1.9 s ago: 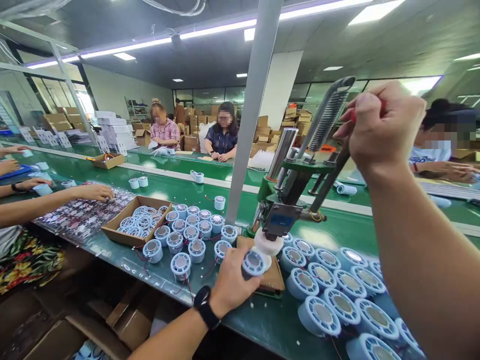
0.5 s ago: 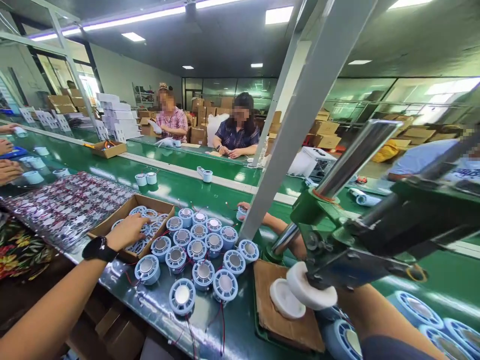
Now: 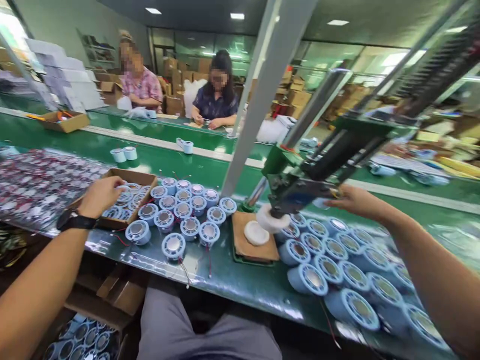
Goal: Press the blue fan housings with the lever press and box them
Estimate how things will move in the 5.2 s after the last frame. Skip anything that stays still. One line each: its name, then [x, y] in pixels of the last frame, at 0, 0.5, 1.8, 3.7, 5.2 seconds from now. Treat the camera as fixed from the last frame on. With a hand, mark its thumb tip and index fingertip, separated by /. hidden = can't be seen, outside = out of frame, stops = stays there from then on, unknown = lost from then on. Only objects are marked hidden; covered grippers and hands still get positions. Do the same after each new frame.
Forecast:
press lever with red knob: hidden [407, 108] [407, 108] [410, 115] [397, 100]
blue fan housing: [321, 202] [263, 284] [221, 275] [253, 220] [186, 255]
blue plastic grille ring: hidden [232, 275] [245, 272] hidden [206, 267]
left hand: [125, 188]/[123, 187] [230, 266]/[241, 266] [241, 284]/[249, 250] [274, 241]/[257, 206] [191, 267]/[196, 240]
right hand: [324, 176]/[325, 178] [301, 322]/[265, 308] [245, 285]/[260, 257] outside [203, 298]/[208, 250]

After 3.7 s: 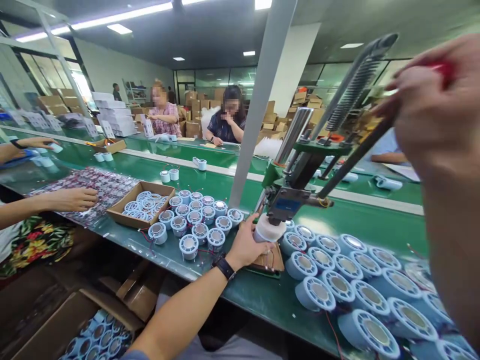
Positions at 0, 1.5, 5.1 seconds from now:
blue fan housing: [263, 233] [207, 266] hidden
left hand: [275, 247]/[261, 215] [199, 265]/[205, 241] [204, 238]/[215, 228]
right hand: [439, 72]/[414, 136] [208, 290]/[215, 251] unknown

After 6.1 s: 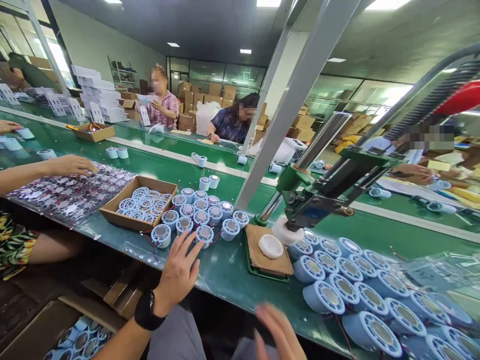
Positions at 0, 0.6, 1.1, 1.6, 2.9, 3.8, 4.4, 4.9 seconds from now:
blue fan housing: [204, 236] [202, 234] [199, 247] hidden hidden hidden hidden hidden
blue fan housing: [230, 230] [227, 257] [226, 245] [227, 262] [265, 289] [262, 287] stops
blue plastic grille ring: [204, 233] [202, 232] [199, 244] hidden hidden hidden hidden hidden
blue plastic grille ring: hidden hidden hidden hidden [160, 207] [260, 284] stops
left hand: [192, 255]/[204, 238] [200, 253]/[212, 234] [191, 263]/[213, 247] [218, 281]/[231, 266] [164, 205]/[163, 200] [258, 296]/[268, 262] [259, 293]/[258, 262] [260, 293]/[256, 254]
right hand: [238, 304]/[240, 282] [223, 270]/[222, 245] [225, 254]/[224, 229] [231, 281]/[226, 261] [266, 296]/[260, 282] [254, 291]/[270, 271] [257, 291]/[264, 268] [254, 290]/[272, 266]

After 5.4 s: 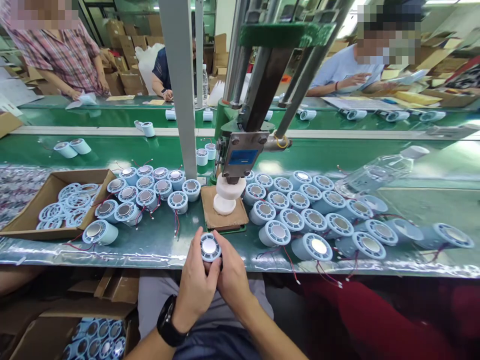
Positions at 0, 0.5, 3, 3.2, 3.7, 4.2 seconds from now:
press lever with red knob: [309, 70] [326, 15] [321, 40] stops
blue fan housing: [210, 249] [213, 196] [174, 216] stops
blue fan housing: hidden hidden hidden [305, 181] [213, 263] [220, 254]
blue fan housing: hidden hidden hidden [308, 198] [202, 243] [193, 232]
blue plastic grille ring: [210, 246] [213, 194] [175, 213] stops
blue plastic grille ring: hidden hidden hidden [114, 219] [173, 246] [163, 248]
left hand: [212, 256]/[202, 229] [224, 201]/[215, 183] [53, 190]/[56, 197] [105, 220]/[113, 214] [167, 239]/[174, 234] [164, 258]/[163, 229]

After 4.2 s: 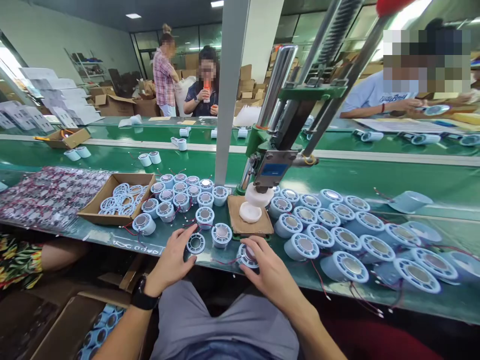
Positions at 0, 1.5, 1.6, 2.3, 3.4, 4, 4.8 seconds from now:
press lever with red knob: [347, 85] [347, 85] [347, 85] [340, 72] hidden [351, 69] [351, 69]
blue fan housing: [247, 257] [246, 258] [246, 258] [238, 203] [256, 207] [204, 217] [204, 217]
blue fan housing: [221, 235] [221, 235] [221, 235] [221, 235] hidden [221, 235] [255, 252]
blue plastic grille ring: [195, 243] [247, 254] [246, 254] [238, 200] hidden [204, 214] [204, 214]
left hand: [195, 253]/[197, 226] [249, 263]/[240, 231] [250, 262]/[239, 231] [254, 210]/[243, 194] [264, 225]/[249, 188] [170, 231]/[168, 214] [187, 245]/[194, 242]
right hand: [246, 262]/[238, 244] [250, 263]/[269, 236] [250, 263]/[263, 236] outside unknown

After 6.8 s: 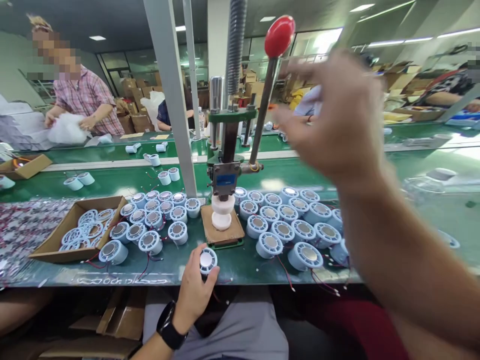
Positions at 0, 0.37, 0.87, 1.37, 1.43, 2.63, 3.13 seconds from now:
press lever with red knob: [265, 98] [261, 101] [273, 106] [306, 156] [287, 123] [283, 100] hidden
blue fan housing: [207, 262] [200, 234] [223, 212] [224, 214] [224, 213] [191, 235] [194, 235]
blue plastic grille ring: [207, 259] [200, 231] hidden hidden hidden [191, 233] [194, 234]
left hand: [212, 265]/[205, 247] [209, 240]/[201, 223] [229, 222]/[221, 202] [227, 223]/[215, 199] [227, 221]/[214, 197] [179, 242]/[192, 221] [88, 230]/[92, 224]
right hand: [267, 123]/[262, 95] [264, 30]/[246, 47] [279, 34]/[253, 58] [401, 135]/[331, 122] [346, 42]/[298, 67] unknown

